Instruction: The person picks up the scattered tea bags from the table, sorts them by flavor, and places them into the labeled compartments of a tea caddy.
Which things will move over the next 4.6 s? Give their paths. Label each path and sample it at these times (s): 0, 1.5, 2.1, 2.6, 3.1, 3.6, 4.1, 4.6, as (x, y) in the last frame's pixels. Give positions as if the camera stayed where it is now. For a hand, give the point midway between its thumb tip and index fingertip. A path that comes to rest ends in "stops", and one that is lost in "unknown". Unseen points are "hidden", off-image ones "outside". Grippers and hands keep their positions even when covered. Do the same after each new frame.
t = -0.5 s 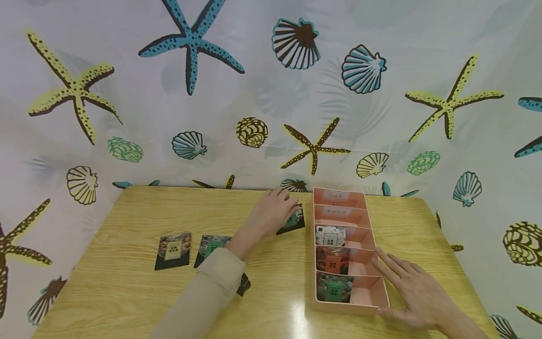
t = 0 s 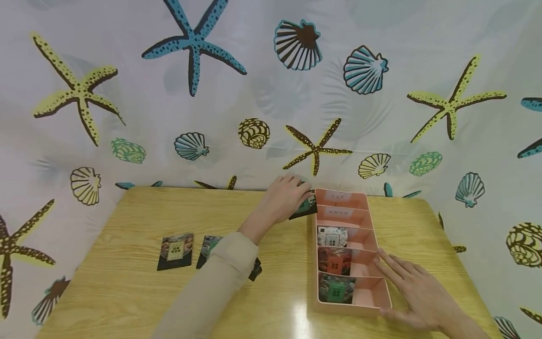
dark floral tea bag with teal label: (304, 204) (336, 216) (337, 220) (331, 218) stops
left hand: (292, 191) (321, 202) (319, 212) (310, 213) (294, 218) (273, 225) (249, 229) (228, 236)

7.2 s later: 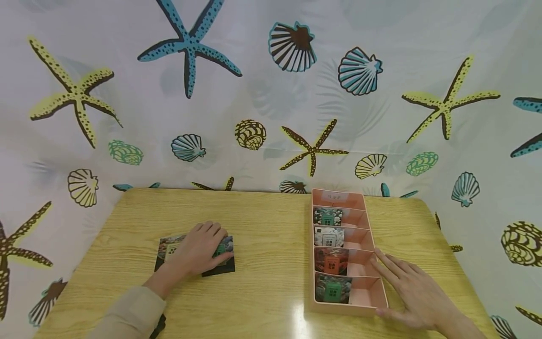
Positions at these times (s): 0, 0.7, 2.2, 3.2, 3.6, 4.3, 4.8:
dark tea bag with green label: (218, 255) (224, 260) (278, 258) (322, 264) (333, 269) (336, 287) (335, 292)
left hand: (220, 238) (224, 237) (272, 236) (308, 242) (318, 247) (325, 265) (322, 267)

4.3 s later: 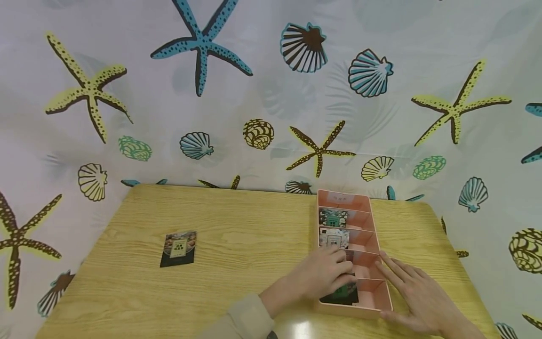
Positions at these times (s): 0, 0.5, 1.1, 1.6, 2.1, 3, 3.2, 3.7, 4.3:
left hand: (330, 265) (327, 268) (297, 249) (269, 248) (236, 242) (200, 234) (193, 233) (188, 234) (187, 234)

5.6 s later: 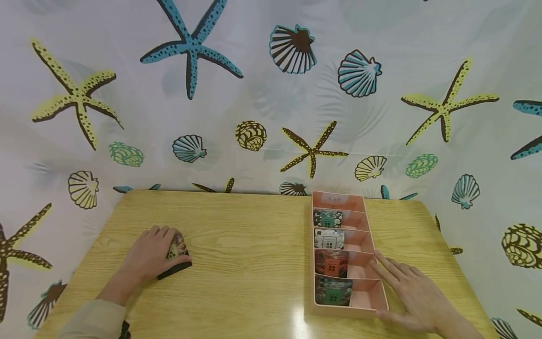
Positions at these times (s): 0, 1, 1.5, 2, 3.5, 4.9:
dark tea bag with yellow label: (174, 256) (184, 248) (210, 238) (239, 230) (295, 205) (329, 192)
left hand: (181, 240) (186, 232) (208, 226) (233, 218) (282, 196) (313, 183)

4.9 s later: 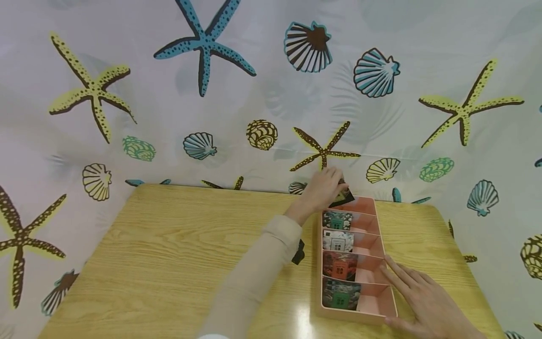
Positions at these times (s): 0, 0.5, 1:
left hand: (322, 183) (325, 198) (322, 198)

